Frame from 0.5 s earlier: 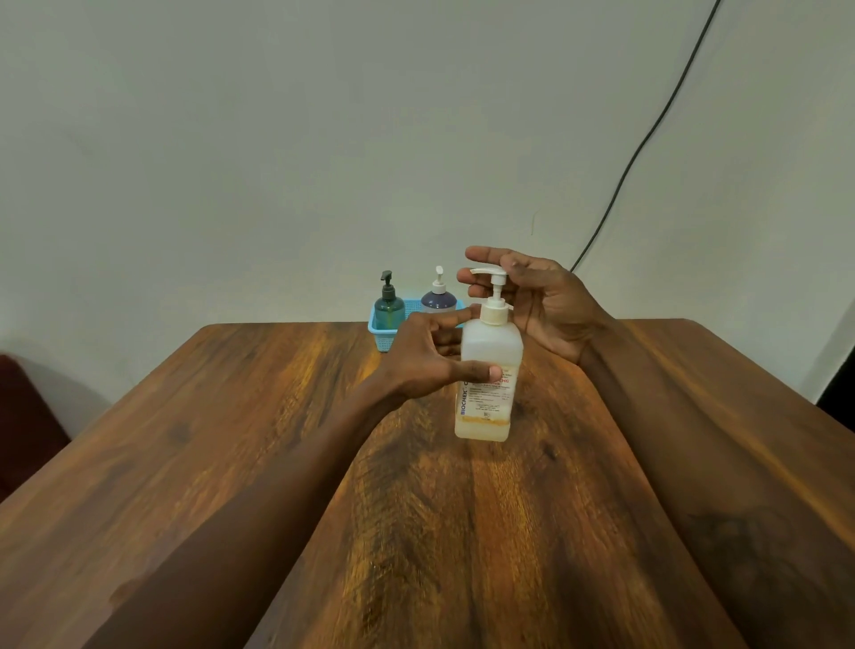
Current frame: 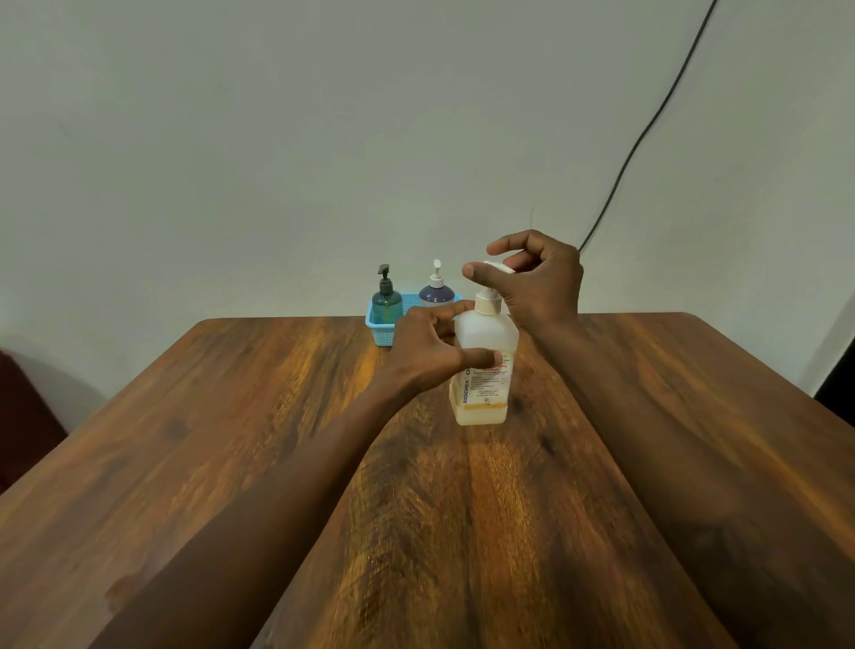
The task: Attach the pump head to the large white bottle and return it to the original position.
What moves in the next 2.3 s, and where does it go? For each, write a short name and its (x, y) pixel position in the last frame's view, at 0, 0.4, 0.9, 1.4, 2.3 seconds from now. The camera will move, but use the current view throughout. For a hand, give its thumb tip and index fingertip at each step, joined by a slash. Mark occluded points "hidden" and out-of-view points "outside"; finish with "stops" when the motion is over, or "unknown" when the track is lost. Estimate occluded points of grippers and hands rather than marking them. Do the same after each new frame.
large white pump bottle: (484, 360) (484, 351) (491, 347) (507, 308) (552, 272)
left hand: (493, 347)/(474, 303) (496, 340)/(479, 299) (509, 336)/(484, 295) (519, 298)/(497, 259) (556, 270)/(538, 251)
right hand: (469, 261)/(493, 250) (486, 253)/(487, 246) (492, 253)/(505, 242) (516, 288)/(533, 262) (535, 283)/(565, 265)

